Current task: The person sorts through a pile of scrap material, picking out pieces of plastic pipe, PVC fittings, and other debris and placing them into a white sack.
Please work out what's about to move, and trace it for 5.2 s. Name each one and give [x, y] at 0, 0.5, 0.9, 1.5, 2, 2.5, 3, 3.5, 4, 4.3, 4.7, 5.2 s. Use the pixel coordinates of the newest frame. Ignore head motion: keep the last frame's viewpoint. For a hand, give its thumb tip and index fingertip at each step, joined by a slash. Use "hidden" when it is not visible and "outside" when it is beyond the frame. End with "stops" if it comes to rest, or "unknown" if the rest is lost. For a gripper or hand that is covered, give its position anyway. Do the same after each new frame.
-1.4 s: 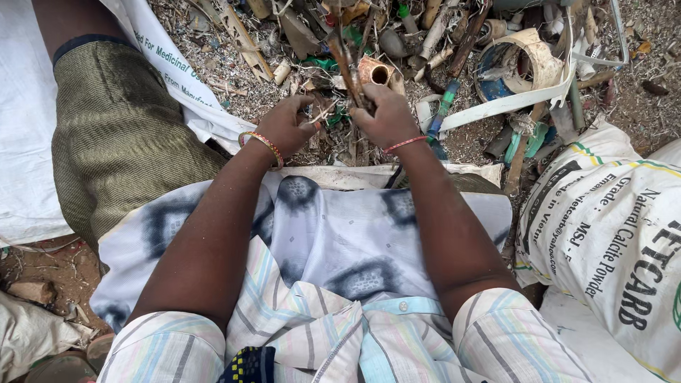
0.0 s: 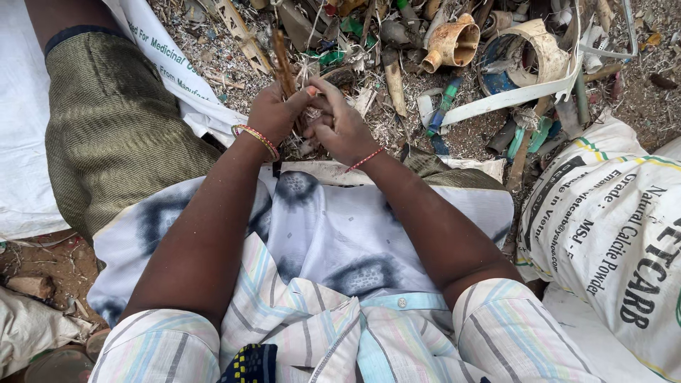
bundle of brown sticks and scraps: [285, 72] [253, 72] [274, 79] [276, 85] [287, 81] [272, 75] [195, 65] [225, 71] [237, 73] [245, 75] [310, 92] [289, 92]
green plastic scrap: [335, 110] [335, 110] [335, 110] [334, 120] [320, 111] [325, 108] [231, 23] [269, 45] [282, 54] [289, 61] [341, 97] [318, 92]
left hand: [311, 90]/[310, 95] [275, 69]/[271, 80] [297, 88]/[286, 97] [301, 94]/[283, 112] [324, 95]/[310, 108] [311, 100]/[311, 92] [225, 45]/[212, 39] [261, 62]/[254, 55] [272, 69]/[264, 61] [280, 73]/[274, 66] [330, 102]/[318, 91] [317, 108]/[315, 92]
right hand: [321, 127]/[315, 85] [322, 93]/[321, 63] [393, 122]/[393, 117] [350, 114]/[345, 106] [322, 98]/[314, 74] [320, 105]/[316, 64] [355, 95]/[358, 49] [410, 81]/[409, 77] [355, 102]/[354, 73] [376, 99]/[383, 90] [327, 98]/[332, 87] [353, 78]/[362, 52]

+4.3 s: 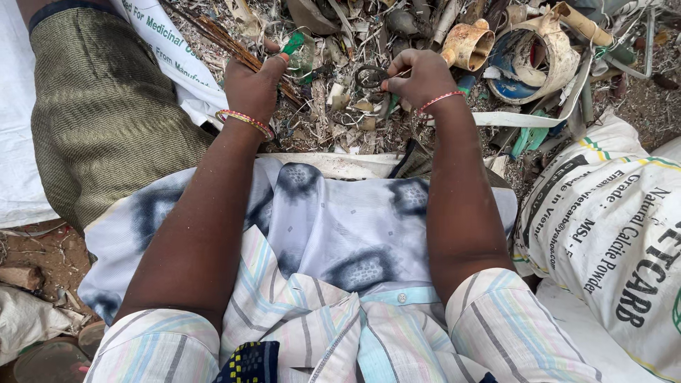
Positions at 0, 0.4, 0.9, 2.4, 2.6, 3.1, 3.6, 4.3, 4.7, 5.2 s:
bundle of brown sticks and scraps: [245, 57] [315, 79] [292, 78] [287, 80] [279, 71] [300, 67] [281, 76] [300, 82] [321, 103] [295, 81]
green plastic scrap: [293, 44] [347, 85] [324, 80] hidden hidden hidden hidden hidden hidden hidden
dark plastic ring: [371, 78] hidden hidden [326, 103] [308, 105] [309, 106] [310, 107] hidden hidden hidden
tangle of pale plastic strips: hidden hidden hidden hidden hidden outside [379, 84] [330, 87] [359, 84] [329, 87]
left hand: [282, 57]/[276, 49] [336, 91]/[323, 77] [322, 96]/[320, 78] [322, 86]/[319, 89] [310, 78]/[309, 84] [328, 99]/[320, 103] [315, 73]/[314, 88] [341, 118]/[336, 102] [343, 137]/[340, 125] [323, 95]/[309, 89]
right hand: [383, 86]/[391, 77] [332, 86]/[338, 73] [361, 65]/[372, 37] [333, 82]/[317, 67] [346, 46]/[339, 24] outside [359, 92]/[355, 82] [335, 108]/[328, 93] [387, 55]/[376, 38] [536, 23]/[518, 33]

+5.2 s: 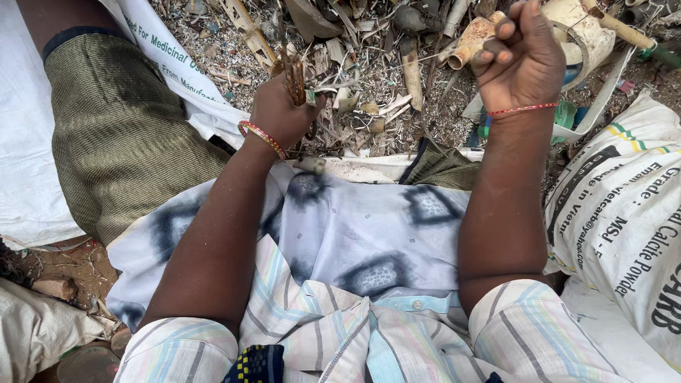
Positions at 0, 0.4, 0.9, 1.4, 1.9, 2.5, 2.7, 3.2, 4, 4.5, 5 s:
bundle of brown sticks and scraps: [296, 85] [210, 66] [312, 103] [307, 104] [314, 112] [269, 74] [268, 69] [268, 69] [282, 73] [274, 73] [238, 65]
tangle of pale plastic strips: [330, 89] [273, 62] [344, 97] [337, 98] [346, 97] [300, 67] [296, 66] [297, 62] [310, 61] [287, 48] hidden
dark grey pipe fitting: [413, 19] [413, 19] [413, 19] hidden hidden [401, 39] [367, 75] [371, 76] [350, 95] [390, 61] hidden
left hand: [325, 97]/[310, 92] [230, 46]/[225, 46] [329, 139]/[342, 75] [330, 130]/[330, 118] [341, 144]/[348, 118] [311, 87]/[307, 78] [310, 84]/[303, 72] [312, 76]/[307, 72] [332, 88]/[324, 79] [311, 67]/[299, 75] [274, 51]/[272, 53]
right hand: [543, 7]/[523, 20] outside/[672, 56] [348, 132]/[344, 121] [572, 12]/outside [347, 106]/[346, 104] [410, 63]/[421, 29] [426, 53]/[423, 46] [380, 83]/[372, 61] [353, 106]/[347, 63] [384, 53]/[393, 39] [388, 95]/[391, 89]

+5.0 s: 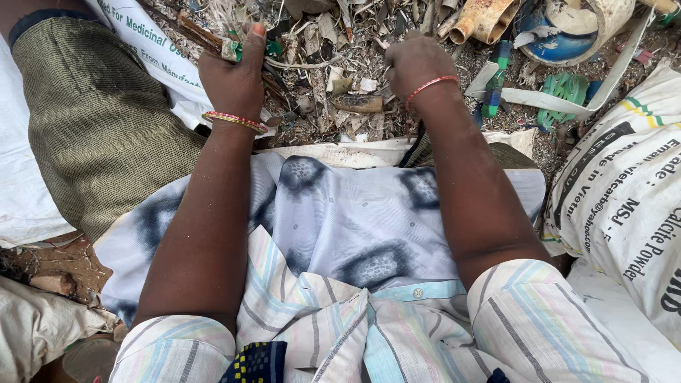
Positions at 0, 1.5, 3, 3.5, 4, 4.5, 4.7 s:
bundle of brown sticks and scraps: [221, 45] [217, 37] [199, 70] hidden hidden hidden hidden
dark grey pipe fitting: hidden [456, 8] [308, 97] [180, 168] [392, 86] [294, 104] [251, 54]
broken tan pipe piece: hidden outside [307, 37] [137, 108] [393, 33] [283, 60] [241, 42]
left hand: [259, 29]/[258, 30] [254, 21]/[252, 20] [228, 60]/[233, 45] unknown
right hand: [386, 74]/[389, 67] [426, 11]/outside [307, 32]/[299, 31] [146, 88]/[138, 91] [409, 18]/[396, 16] [337, 57]/[317, 51] [319, 35]/[312, 20]

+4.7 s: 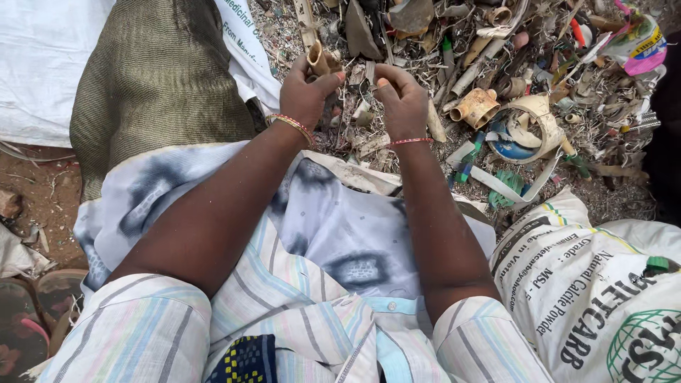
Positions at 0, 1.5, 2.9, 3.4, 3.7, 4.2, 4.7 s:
dark grey pipe fitting: [328, 70] [310, 67] [345, 130] [329, 117] [335, 121] [339, 127] [340, 128]
broken tan pipe piece: [317, 59] [308, 47] [345, 87] [323, 69] [333, 76] [341, 84] [339, 81]
short white pipe piece: hidden [386, 95] [360, 99] [351, 85] [357, 96] [360, 103] [364, 110]
short grey-brown pipe piece: hidden hidden hidden hidden [388, 97] [364, 95] [361, 86]
left hand: [340, 74]/[329, 57] [332, 61]/[316, 50] [366, 98]/[357, 92] [347, 77]/[340, 77] [355, 88]/[348, 91] [366, 102]/[361, 92] [368, 102]/[360, 95]
right hand: [376, 81]/[373, 68] [380, 123]/[381, 115] [375, 118]/[375, 109] [354, 135]/[359, 120] [387, 106]/[393, 92] [352, 117]/[370, 86] [407, 152]/[406, 131]

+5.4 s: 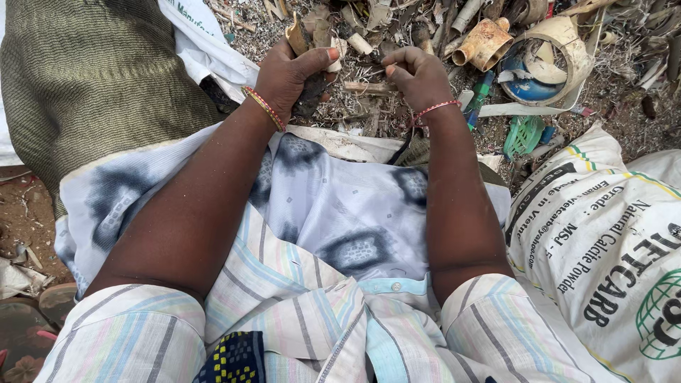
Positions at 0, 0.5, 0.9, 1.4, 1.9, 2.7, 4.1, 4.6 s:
broken tan pipe piece: [297, 35] [304, 37] [309, 42] [306, 40] [289, 33] [316, 46] [309, 38] [269, 21]
short grey-brown pipe piece: [321, 33] [330, 38] [333, 40] hidden hidden hidden hidden hidden
long flat beige plastic piece: [367, 87] [349, 96] [382, 46] [342, 56] [323, 50] [360, 67] [354, 55] [317, 26]
flat tan plastic shard: hidden hidden hidden hidden [358, 83] hidden [346, 70] [316, 44]
left hand: [334, 53]/[326, 46] [338, 59]/[334, 42] [340, 57]/[332, 46] [341, 63]/[333, 47] [329, 48]/[319, 37] [347, 78]/[341, 54] [337, 68]/[333, 43] [307, 35]/[293, 15]
right hand: [386, 70]/[385, 67] [364, 91]/[357, 82] [377, 68]/[384, 34] [364, 78]/[365, 52] [359, 94]/[371, 93] [362, 69]/[361, 67] [354, 69]/[356, 68] [340, 86]/[319, 63]

